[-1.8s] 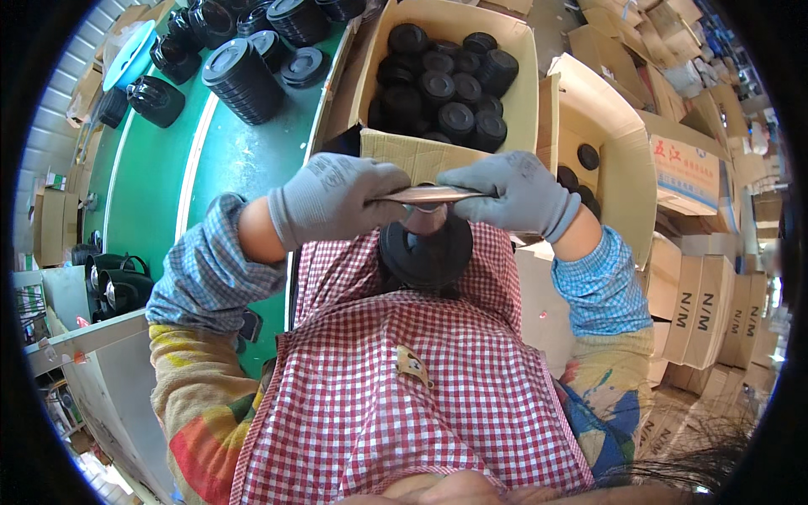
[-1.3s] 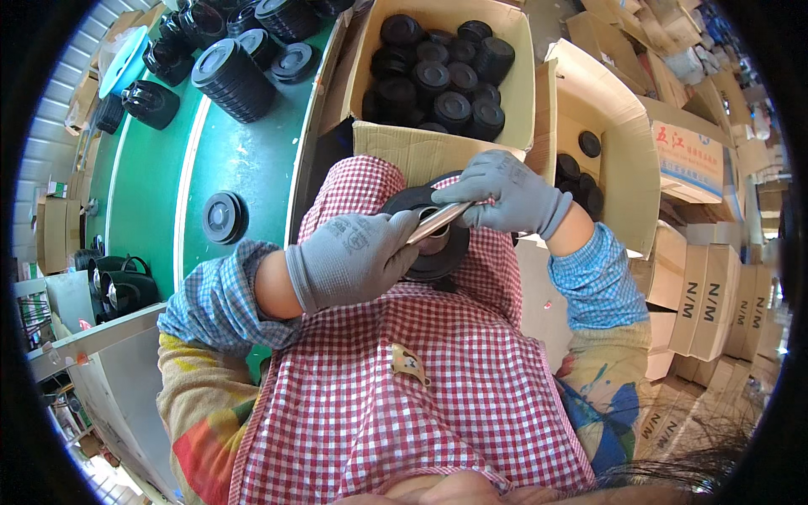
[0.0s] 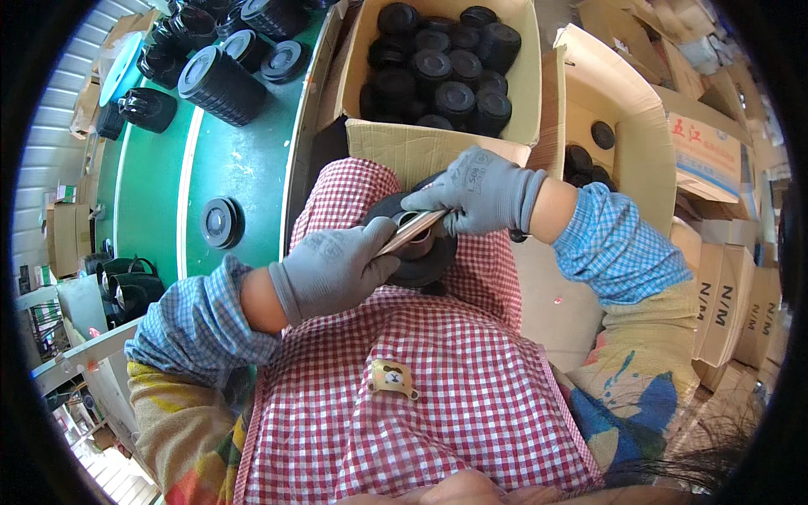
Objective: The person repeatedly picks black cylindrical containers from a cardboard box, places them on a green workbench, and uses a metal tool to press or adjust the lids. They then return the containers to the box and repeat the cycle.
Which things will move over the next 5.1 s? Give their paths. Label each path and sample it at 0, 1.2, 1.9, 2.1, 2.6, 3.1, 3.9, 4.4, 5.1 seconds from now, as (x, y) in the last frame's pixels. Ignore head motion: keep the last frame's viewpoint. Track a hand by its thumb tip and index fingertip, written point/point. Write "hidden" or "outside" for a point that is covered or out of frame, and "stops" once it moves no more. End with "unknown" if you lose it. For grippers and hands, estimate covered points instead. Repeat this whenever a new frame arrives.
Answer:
metal T-handle socket wrench: (412, 232) (411, 210) (506, 189) (493, 171) (259, 160) (254, 152) stops
glossy black thermos jug: (412, 255) (412, 255) (390, 223) (376, 218) (151, 175) (148, 131) (144, 123) stops
glossy black thermos jug: (134, 294) (134, 294) (134, 294) (134, 294) (134, 294) (134, 294) (133, 289) (154, 182) (411, 244)
round black plastic cap: (410, 239) (404, 233) (387, 171) (370, 166) (181, 174) hidden hidden hidden hidden
left hand: (391, 264)/(380, 246) (426, 162)/(422, 156) (349, 255)/(359, 250) (334, 253)/(346, 244) (155, 209)/(153, 205) (159, 140)/(155, 143) (143, 281)/(126, 293) (170, 216)/(150, 209) (369, 244)/(375, 245)
right hand: (447, 221)/(411, 208) (416, 240)/(431, 193) (503, 201)/(501, 187) (493, 184)/(492, 170) (288, 172)/(282, 143) (354, 148)/(352, 129) (395, 164)/(389, 147) (451, 176)/(445, 148) (440, 231)/(435, 194)

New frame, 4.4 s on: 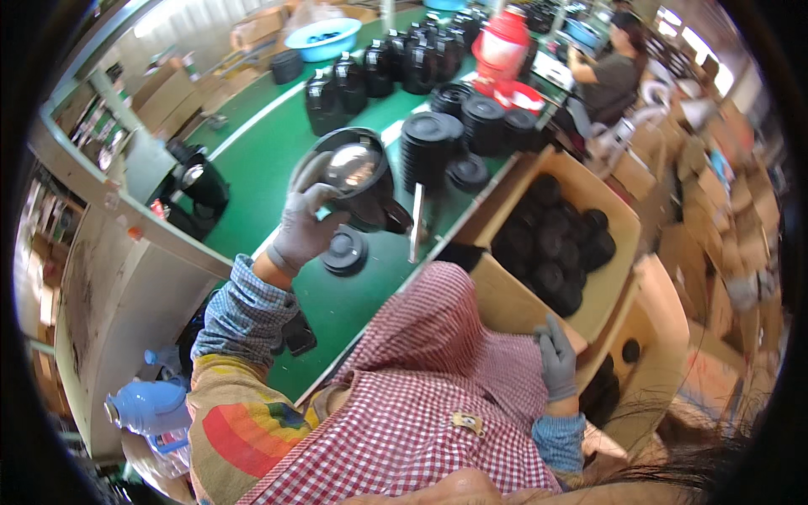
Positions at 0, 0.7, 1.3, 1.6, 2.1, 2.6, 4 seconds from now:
glossy black thermos jug: (360, 181) (493, 370) (490, 365) (491, 369) (491, 369) (481, 380) (482, 380)
round black plastic cap: (427, 129) (427, 129) (428, 127) (426, 112) (539, 346) (514, 367) (516, 366)
left hand: (343, 216)/(339, 195) (463, 354)/(472, 357) (425, 154)/(423, 121) (413, 127)/(417, 112) (522, 329)/(533, 327) (508, 354)/(516, 354) (501, 367)/(513, 351)
right hand: (542, 339)/(547, 318) (527, 372)/(537, 346) (496, 374)/(503, 350) (546, 340)/(556, 318) (567, 353)/(536, 338) (519, 373)/(515, 372) (526, 360)/(528, 335)

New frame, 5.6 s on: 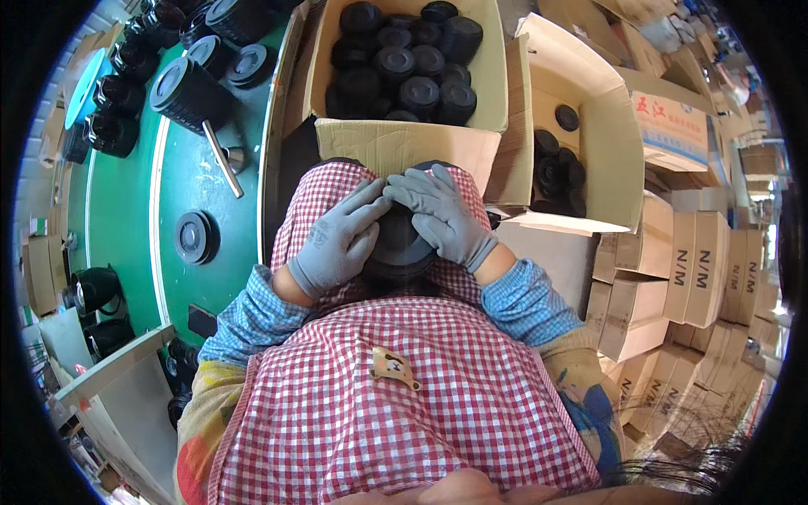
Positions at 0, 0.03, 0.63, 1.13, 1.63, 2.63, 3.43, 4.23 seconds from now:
glossy black thermos jug: (399, 252) (399, 253) (397, 253) (382, 248) (389, 248) (384, 248) (391, 248) (388, 240)
round black plastic cap: (399, 234) (399, 233) (396, 232) (382, 224) (392, 220) (383, 227) (394, 225) (387, 225)
left hand: (369, 224)/(388, 199) (368, 226)/(386, 201) (372, 214)/(395, 191) (383, 191)/(410, 176) (360, 217)/(374, 194) (408, 177)/(414, 167) (430, 190)/(426, 183) (351, 134)/(341, 118)
right hand: (417, 216)/(390, 190) (418, 212)/(390, 188) (418, 223)/(395, 197) (399, 230)/(404, 183) (407, 204)/(381, 171) (408, 274)/(371, 207) (423, 261)/(382, 216) (383, 252)/(354, 213)

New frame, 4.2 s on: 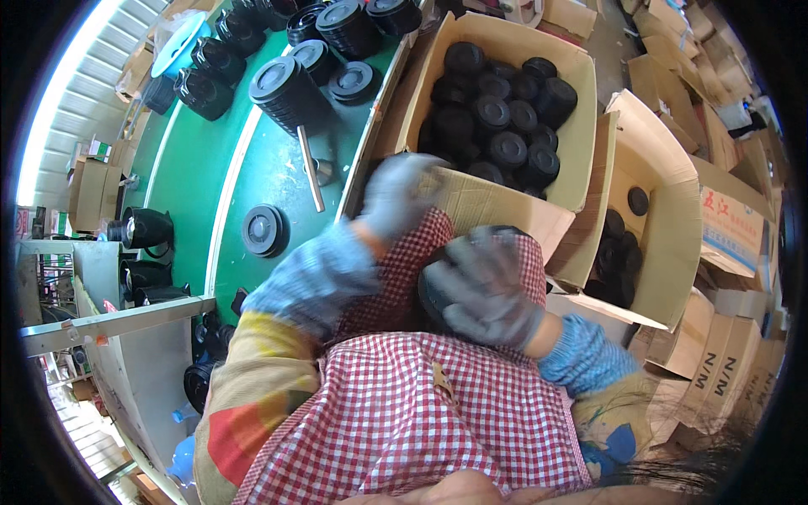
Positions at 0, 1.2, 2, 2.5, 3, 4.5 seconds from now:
metal T-handle socket wrench: (313, 169) (472, 281) (471, 265) (476, 257) (538, 167) (314, 164)
glossy black thermos jug: (452, 297) (451, 275) (451, 275) (451, 275) (452, 283) (181, 129)
round black plastic cap: (457, 288) (463, 295) (453, 269) (457, 262) (455, 262) hidden
left hand: (442, 186)/(436, 167) (447, 282)/(457, 266) (473, 363)/(494, 347) (474, 362)/(464, 340) (398, 317)/(419, 314) (195, 148)/(184, 154)
right hand: (446, 309)/(431, 269) (502, 296)/(507, 277) (530, 252)/(464, 200) (471, 248)/(481, 244) (553, 180)/(542, 187) (459, 192)/(456, 184)

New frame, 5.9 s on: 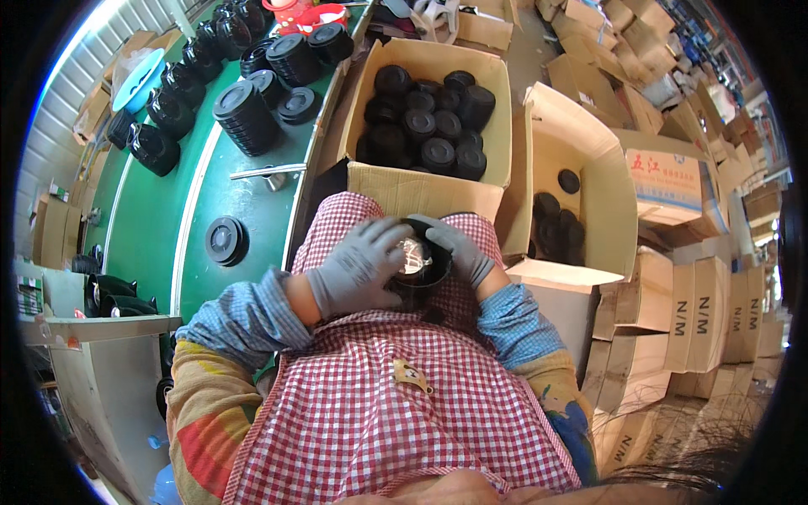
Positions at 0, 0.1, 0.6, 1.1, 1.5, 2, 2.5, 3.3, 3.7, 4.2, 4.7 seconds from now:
glossy black thermos jug: (417, 265) (414, 267) (350, 219) (359, 214) (420, 264) (412, 257) (412, 257) (410, 273) (412, 275) (425, 268) (420, 258)
round black plastic cap: (234, 98) (234, 98) (234, 98) (234, 98) (234, 98) (224, 99) (426, 196) (420, 234) (422, 237) (429, 233) (423, 218)
left hand: (395, 300)/(402, 257) (384, 299)/(392, 269) (293, 206)/(328, 198) (338, 249)/(345, 199) (406, 286)/(413, 268) (226, 118)/(222, 103) (400, 199)/(420, 190) (406, 234)/(420, 233) (410, 247)/(416, 240) (424, 290)/(438, 215) (417, 259)/(416, 191)
right hand: (426, 233)/(409, 218) (430, 225)/(412, 215) (402, 282)/(437, 183) (465, 238)/(489, 175) (416, 227)/(412, 190) (443, 202)/(432, 172) (468, 201)/(433, 206) (435, 247)/(431, 249) (435, 239)/(425, 242) (440, 233)/(433, 205) (434, 252)/(427, 219)

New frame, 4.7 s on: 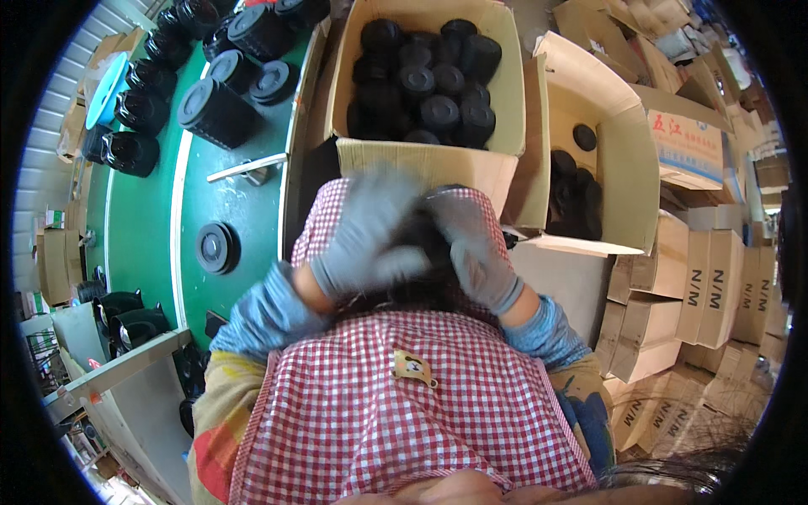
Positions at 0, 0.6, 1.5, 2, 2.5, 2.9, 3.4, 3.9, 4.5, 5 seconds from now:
metal T-handle socket wrench: (247, 168) (247, 168) (247, 168) (247, 168) (348, 143) (423, 203) (425, 217) (430, 194) (420, 201) (409, 193)
glossy black thermos jug: (427, 263) (406, 260) (404, 252) (416, 250) stops
round black plastic cap: (427, 236) (401, 239) (406, 225) (408, 231) (408, 231) (417, 234) (419, 234) (411, 205) (396, 197) (414, 185)
left hand: (422, 270)/(418, 186) (414, 233)/(406, 171) (442, 213)/(457, 210) (306, 142)/(303, 122) (297, 161)/(290, 159) (386, 199)/(379, 188) (398, 198)/(390, 200) (392, 129)/(399, 116) (485, 288)/(469, 265) (359, 177)/(380, 187)
right hand: (442, 257)/(433, 214) (428, 287)/(418, 239) (434, 269)/(400, 231) (465, 215)/(460, 170) (413, 186)/(406, 103) (455, 218)/(439, 184) (448, 234)/(421, 201) (452, 196)/(401, 158) (401, 174)/(406, 186) (446, 191)/(445, 179)

